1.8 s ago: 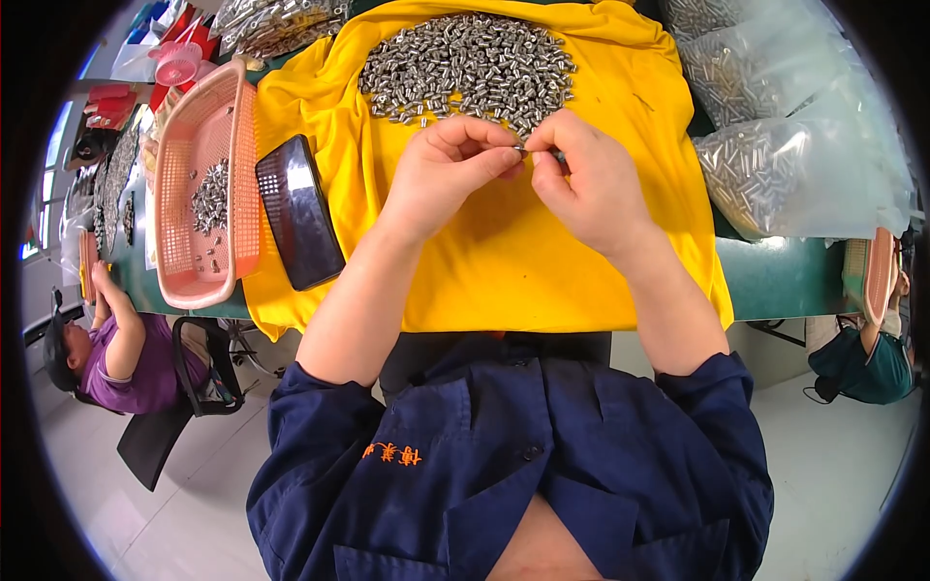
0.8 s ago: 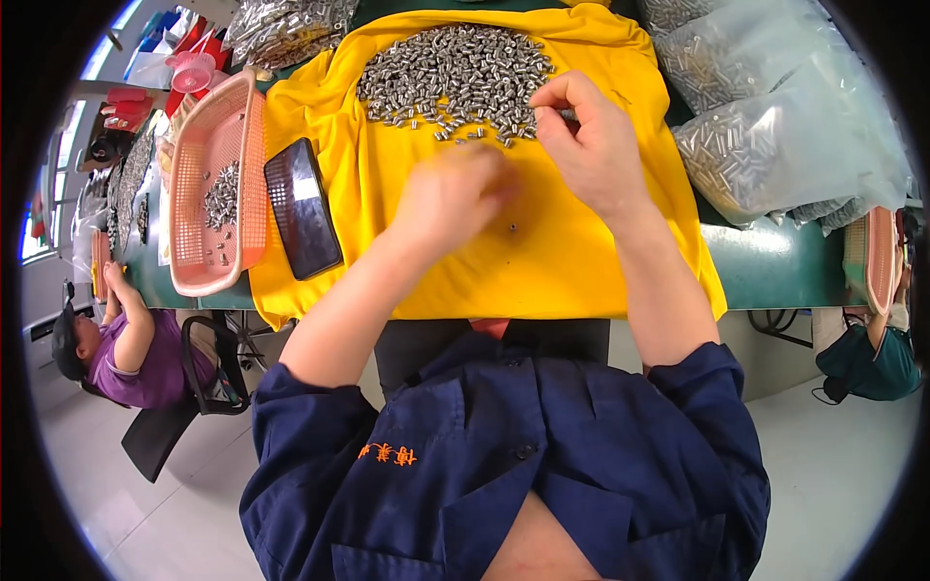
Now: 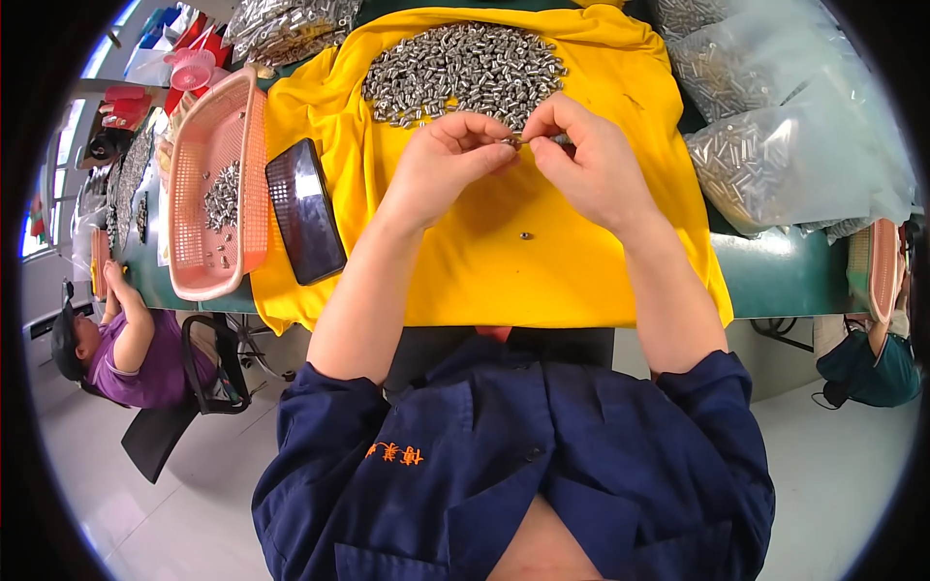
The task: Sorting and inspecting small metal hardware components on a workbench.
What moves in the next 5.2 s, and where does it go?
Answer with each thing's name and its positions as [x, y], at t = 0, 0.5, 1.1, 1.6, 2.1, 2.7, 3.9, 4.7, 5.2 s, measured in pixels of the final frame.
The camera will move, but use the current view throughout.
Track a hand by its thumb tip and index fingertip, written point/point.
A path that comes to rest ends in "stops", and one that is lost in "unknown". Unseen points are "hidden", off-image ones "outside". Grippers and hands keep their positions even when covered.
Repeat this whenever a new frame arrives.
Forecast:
small metal gauge tool: [559, 141] [542, 148] [559, 139] [549, 145] [589, 116] [584, 121] [584, 126] [567, 135] [553, 141]
small silver metal cap: [511, 141] [510, 144] [500, 129] [508, 138] [519, 226] stops
small silver metal cap: hidden hidden hidden hidden hidden hidden [489, 129] [523, 132] [521, 138]
left hand: [504, 150]/[507, 133] [511, 154]/[512, 143] [490, 132]/[501, 119] [500, 140]/[505, 127] [504, 215]/[514, 201] [516, 146]/[510, 137] [479, 124]/[486, 111] [505, 133]/[515, 120] [513, 137]/[514, 128]
right hand: [540, 140]/[539, 133] [531, 151]/[534, 143] [535, 141]/[534, 134] [532, 147]/[532, 139] [564, 113]/[563, 105] [558, 119]/[556, 111] [560, 123]/[559, 115] [542, 133]/[540, 129] [536, 143]/[540, 137]

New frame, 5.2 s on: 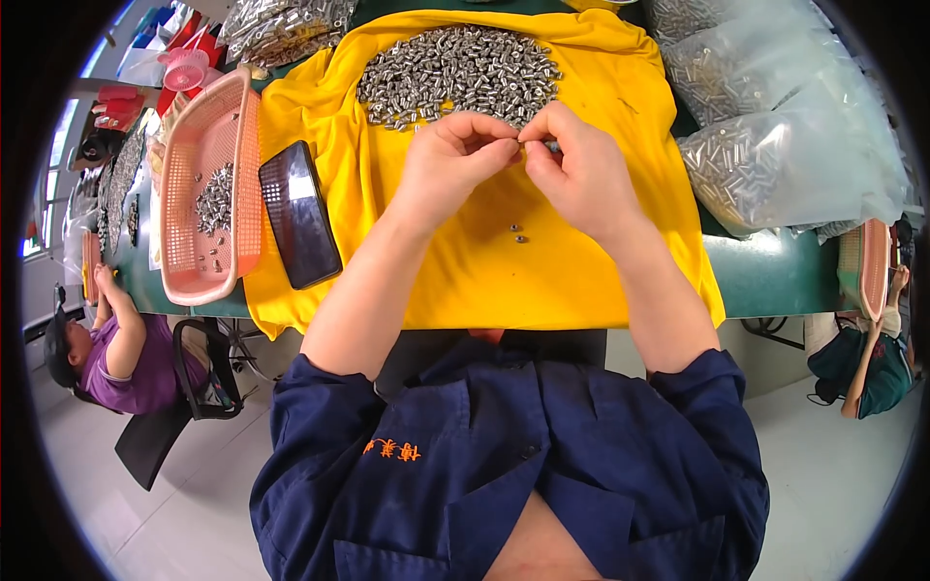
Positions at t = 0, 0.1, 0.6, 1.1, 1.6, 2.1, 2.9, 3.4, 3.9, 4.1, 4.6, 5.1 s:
small metal gauge tool: [551, 145] [554, 144] [576, 127] [571, 134] [554, 143] [572, 133] [562, 137] [549, 146] [592, 119] [588, 116] [586, 119] [580, 128]
small silver metal cap: [519, 142] [521, 141] [503, 218] stops
small silver metal cap: hidden hidden hidden [519, 139] [521, 144] [504, 136] [518, 138] [519, 142] [527, 232] [532, 239] stops
left hand: [510, 141]/[511, 132] [501, 139]/[503, 130] [483, 167]/[481, 157] [507, 144]/[508, 134] [508, 146]/[512, 136] [496, 144]/[501, 137] [498, 135]/[507, 125] [506, 139]/[510, 132] [511, 216]/[518, 207] [488, 152]/[491, 139] [478, 133]/[482, 126] [495, 147]/[502, 140]
right hand: [533, 147]/[538, 141] [536, 144]/[541, 138] [553, 125]/[555, 117] [549, 131]/[550, 125] [534, 147]/[537, 143] [547, 138]/[551, 130] [538, 138]/[536, 133] [535, 144]/[536, 139] [563, 112]/[561, 107] [561, 111]/[560, 106] [561, 115]/[559, 105] [555, 123]/[552, 116]

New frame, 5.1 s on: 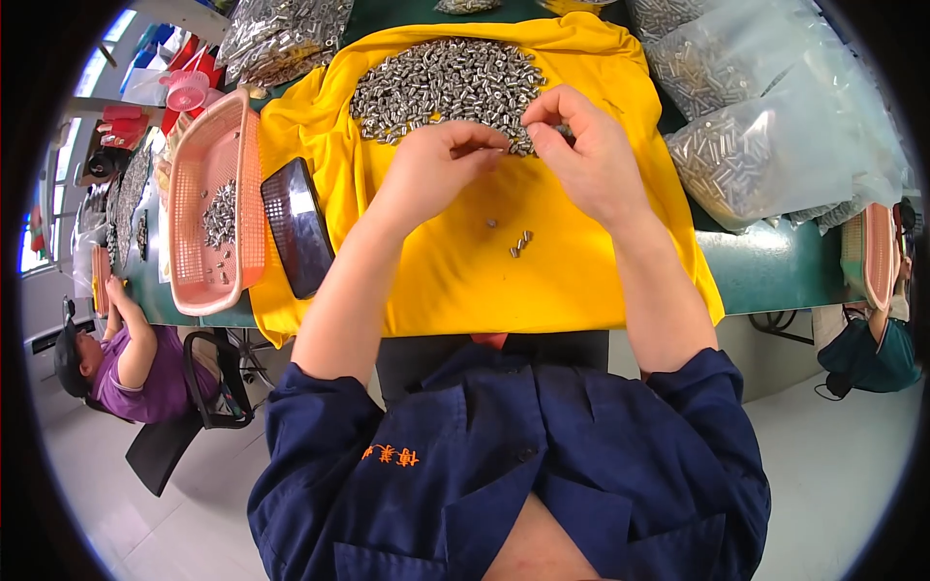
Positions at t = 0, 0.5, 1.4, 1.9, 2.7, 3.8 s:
small metal gauge tool: [561, 131] [549, 142] [559, 132] [545, 141] [539, 147] [573, 118]
small silver metal cap: [506, 147] [505, 144] [491, 132] [499, 141] [502, 144] [490, 259]
left hand: [483, 156]/[490, 148] [500, 148]/[504, 135] [485, 138]/[487, 125] [486, 139]/[492, 128] [499, 145]/[498, 137] [479, 142]/[486, 137]
right hand: [535, 128]/[533, 121] [527, 144]/[528, 141] [535, 133]/[537, 125] [524, 142]/[523, 135] [520, 148]/[523, 139] [545, 113]/[543, 107]

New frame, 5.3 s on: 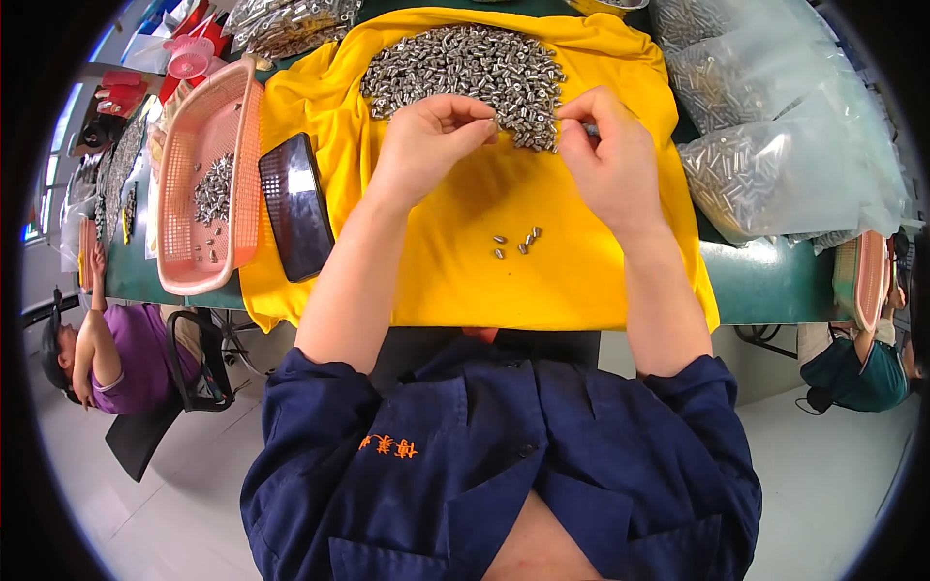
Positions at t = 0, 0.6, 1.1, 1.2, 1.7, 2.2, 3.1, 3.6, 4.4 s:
small metal gauge tool: [589, 129] [562, 142] [555, 143] [553, 143] [565, 140] [563, 140] [593, 128] [605, 119] [571, 134]
small silver metal cap: [496, 121] [527, 138] [528, 139] [525, 137] [511, 126] [526, 133] [529, 73] hidden hidden
small silver metal cap: hidden hidden hidden hidden hidden hidden hidden [473, 37] [504, 124]
left hand: [492, 129]/[494, 117] [514, 141]/[518, 128] [516, 142]/[521, 131] [516, 142]/[522, 131] [499, 127]/[506, 115] [505, 129]/[513, 122] [525, 78]/[526, 66] [459, 55]/[460, 43] [491, 129]/[500, 113]
right hand: [555, 130]/[560, 122] [542, 142]/[549, 133] [539, 142]/[547, 135] [538, 143]/[547, 135] [541, 139]/[546, 131] [541, 139]/[546, 132] [571, 119]/[576, 113] [575, 108]/[578, 106] [543, 132]/[545, 126]

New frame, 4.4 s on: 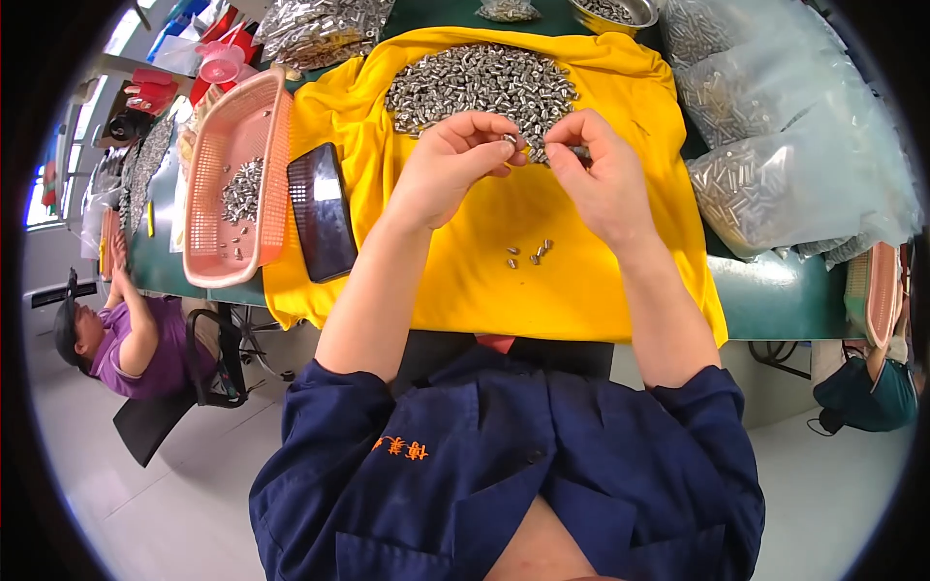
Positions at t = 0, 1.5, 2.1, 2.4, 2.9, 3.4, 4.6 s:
small metal gauge tool: [577, 151] [566, 158] [564, 161] [556, 165] [593, 142] [597, 144] [600, 137]
small silver metal cap: [511, 141] [523, 145] [530, 157] [527, 157] [520, 200] [513, 242] [513, 242]
left hand: [502, 146]/[511, 131] [508, 147]/[518, 136] [515, 155]/[524, 145] [518, 162]/[522, 152] [496, 207]/[504, 194] [464, 112]/[463, 107] outside
right hand: [551, 149]/[553, 143] [546, 157]/[550, 151] [545, 160]/[547, 156] [539, 165]/[543, 160] [565, 140]/[567, 132] [574, 142]/[576, 133] [574, 136]/[575, 127]

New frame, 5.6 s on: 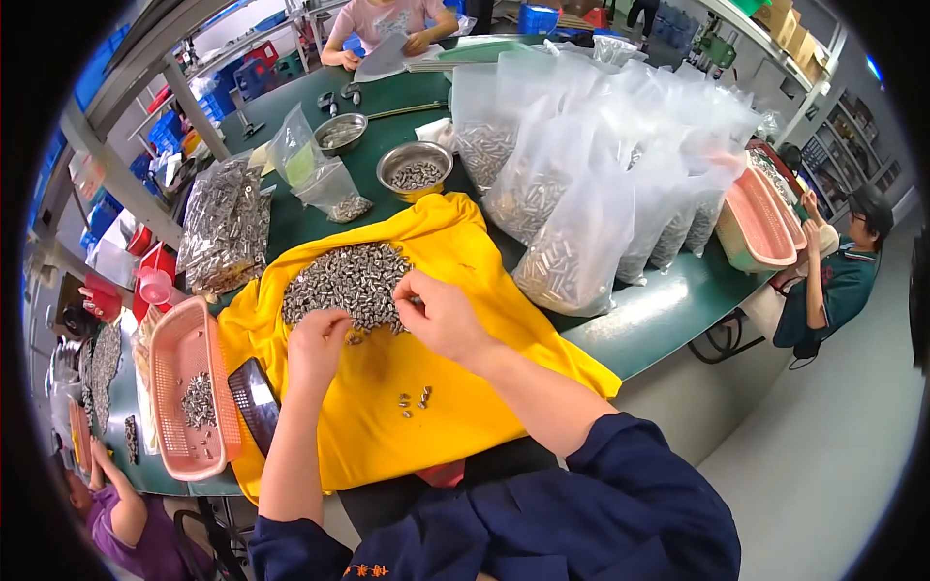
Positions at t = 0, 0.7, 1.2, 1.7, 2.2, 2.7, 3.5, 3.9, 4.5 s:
small metal gauge tool: [414, 298] [413, 319] [408, 323] [417, 317] [412, 325] [418, 315] [415, 318] [413, 322] [429, 289]
small silver metal cap: hidden [378, 315] [385, 319] [396, 323] [397, 326] [389, 321] [392, 324] [395, 325] hidden
left hand: [346, 322]/[349, 318] [365, 312]/[372, 310] [371, 321]/[381, 311] [386, 329]/[389, 317] [390, 333]/[392, 324] [381, 327]/[387, 317] [379, 326]/[385, 317] [383, 327]/[388, 319] [376, 348]/[377, 340]
right hand: [401, 306]/[401, 302] [397, 325]/[395, 320] [397, 327]/[392, 324] [405, 324]/[403, 317] [403, 330]/[404, 323] [405, 322]/[404, 315] [403, 324]/[401, 317] [402, 326]/[401, 321] [412, 300]/[409, 297]

